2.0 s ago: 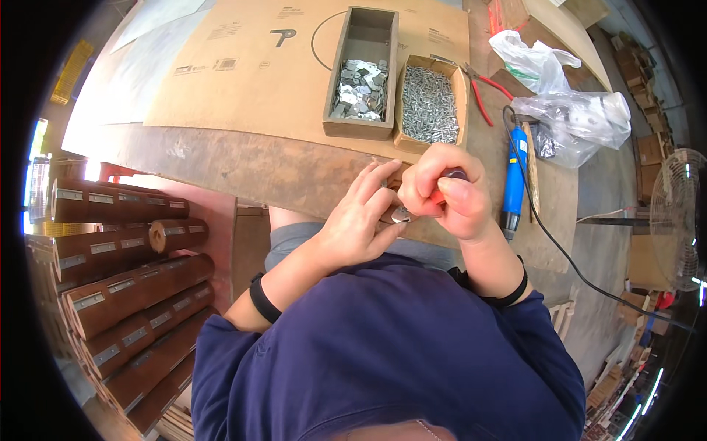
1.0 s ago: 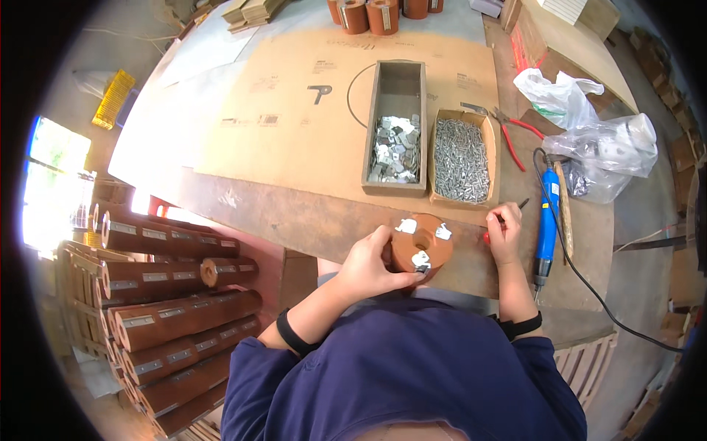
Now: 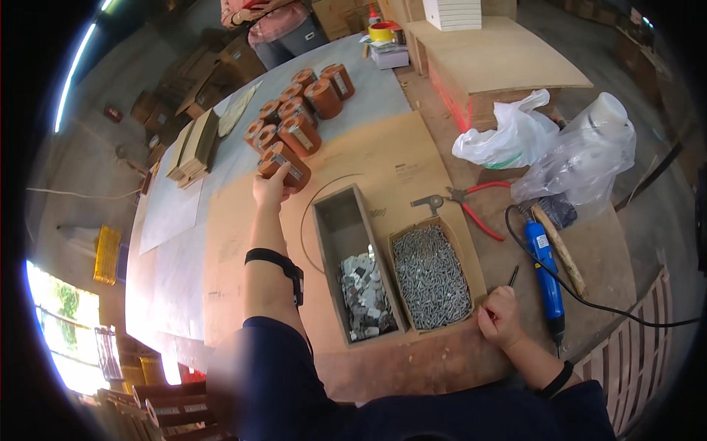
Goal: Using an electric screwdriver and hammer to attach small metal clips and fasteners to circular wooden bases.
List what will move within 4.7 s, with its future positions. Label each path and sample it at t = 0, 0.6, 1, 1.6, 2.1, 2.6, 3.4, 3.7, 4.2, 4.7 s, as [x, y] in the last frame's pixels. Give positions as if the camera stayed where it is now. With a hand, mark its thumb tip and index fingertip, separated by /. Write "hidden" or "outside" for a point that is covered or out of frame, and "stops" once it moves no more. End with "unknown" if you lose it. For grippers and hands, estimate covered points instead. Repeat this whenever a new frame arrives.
red-handled screwdriver: [504, 298] [504, 294] [506, 298] [511, 280] [510, 286] [491, 320] [440, 401] stops
left hand: [288, 163]/[276, 171] [278, 178]/[254, 166] [213, 386]/[190, 352] outside outside outside outside outside outside outside
right hand: [481, 310]/[489, 312] [485, 306]/[493, 310] [500, 280]/[504, 285] [507, 255]/[508, 257] [511, 264]/[512, 262] [486, 299]/[489, 298] outside outside outside outside

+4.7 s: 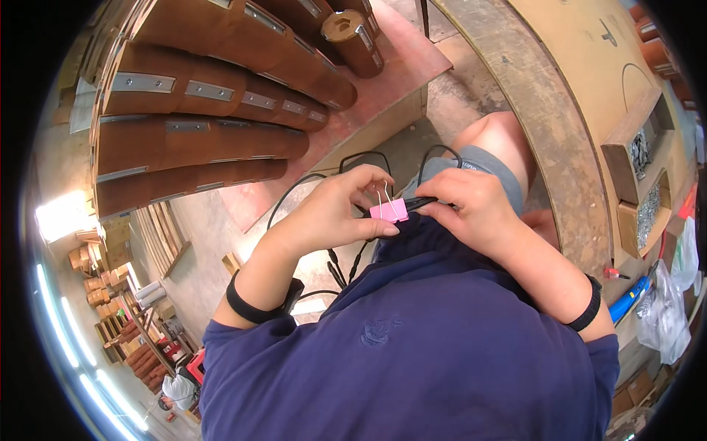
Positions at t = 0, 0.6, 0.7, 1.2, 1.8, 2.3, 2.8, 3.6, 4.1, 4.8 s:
black cables with pink binder clip: [389, 211] [391, 221] [390, 236] [396, 248] [337, 221] [335, 228] [359, 216] [417, 229] [416, 227] [421, 235]
left hand: [392, 232]/[390, 191] [384, 187]/[393, 178] [388, 206]/[399, 201] [387, 238]/[395, 231] [334, 199]/[326, 195] [336, 205]/[326, 205] [354, 193]/[344, 197] [405, 207]/[398, 215] [402, 204]/[398, 212] [413, 212]/[403, 218]
right hand: [427, 212]/[427, 197] [431, 214]/[429, 199] [434, 225]/[428, 212] [438, 234]/[427, 224] [458, 201]/[455, 177] [424, 257]/[425, 244] [424, 232]/[420, 214] [428, 246]/[432, 231] [424, 254]/[425, 245] [446, 229]/[448, 226]

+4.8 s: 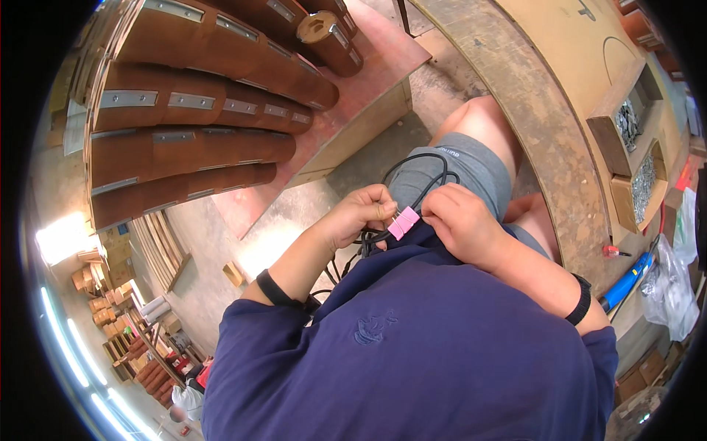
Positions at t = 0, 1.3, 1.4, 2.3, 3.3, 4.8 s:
brown wooden cylinder base: [323, 35] [323, 35] [323, 35] [338, 22] [547, 77] [628, 227]
black cables with pink binder clip: [403, 223] [390, 208] [390, 207] [392, 195] stops
left hand: [397, 203]/[388, 210] [392, 187]/[391, 190] [391, 183]/[390, 185] [352, 1]/outside [496, 81]/[510, 58] [610, 123]/[614, 120]
right hand: [431, 217]/[432, 213] [539, 186]/[546, 187] [548, 193]/[555, 193] [624, 257]/[627, 261] [609, 275]/[614, 281] [611, 270]/[626, 281]

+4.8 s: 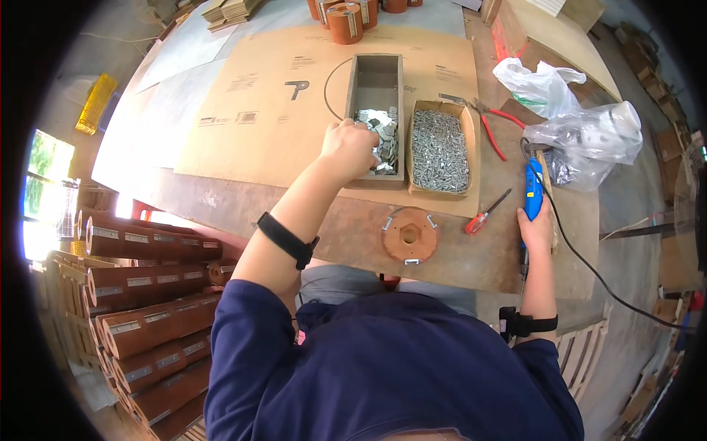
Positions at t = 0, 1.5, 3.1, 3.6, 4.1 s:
left hand: [373, 154]/[375, 145] [409, 269]/[415, 253] [418, 260]/[416, 229] [423, 166]/[432, 156] [440, 161]/[435, 154]

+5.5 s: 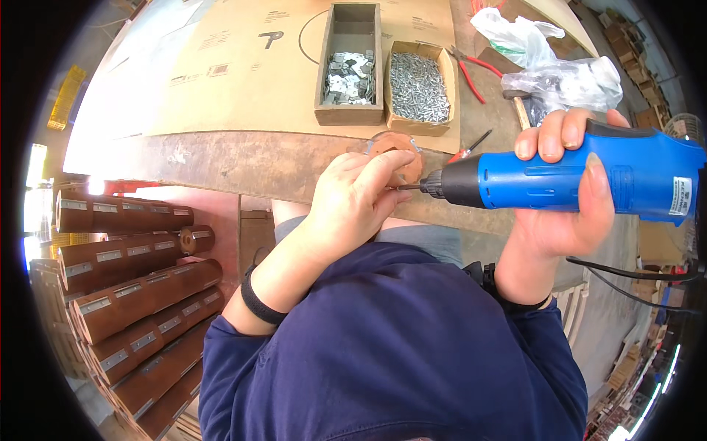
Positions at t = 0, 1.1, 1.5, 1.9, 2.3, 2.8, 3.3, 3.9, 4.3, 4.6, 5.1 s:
brown wooden cylinder base: [398, 158] [392, 157] [397, 160] [397, 157] [398, 156] [396, 157] [395, 163] [398, 160] [375, 162] [405, 154] [407, 149]
blue electric screwdriver: [563, 176] [549, 142] [542, 126] [534, 114] [517, 97] [519, 100] [548, 136] [515, 172] stops
small metal clip: hidden [397, 185] [399, 184] [404, 184] [406, 185] [404, 185] [401, 183] [390, 187] [389, 171] [388, 159] [387, 138]
left hand: [401, 194]/[410, 154] [381, 183]/[402, 149] [402, 198]/[405, 150] [404, 198]/[397, 164] [406, 195]/[396, 168] [405, 196]/[396, 169] [400, 197]/[394, 169] [391, 189]/[391, 163] [380, 199]/[372, 169] [400, 191]/[401, 165] [361, 93]/[358, 79]
right hand: [600, 190]/[614, 104] [486, 133]/[526, 61] [452, 129]/[473, 59] [442, 116]/[464, 61] [434, 101]/[455, 56] [422, 117]/[455, 52] [554, 119]/[556, 89] [524, 151]/[520, 154] stops

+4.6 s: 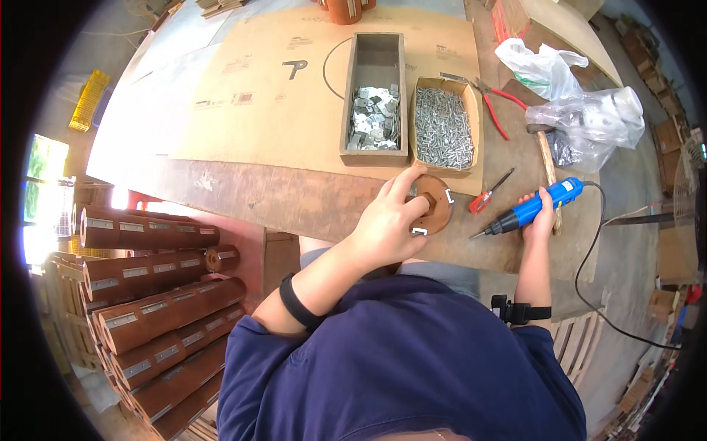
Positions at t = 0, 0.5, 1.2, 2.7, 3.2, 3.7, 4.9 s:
small metal clip: [411, 205] [410, 185] stops
small metal clip: hidden hidden [407, 158] [422, 222] stops
left hand: [422, 235]/[424, 211] [387, 133]/[383, 119] [400, 151]/[397, 145] [424, 234]/[424, 213] [425, 236]/[420, 217] [424, 238]/[420, 218] [447, 148]/[442, 137]

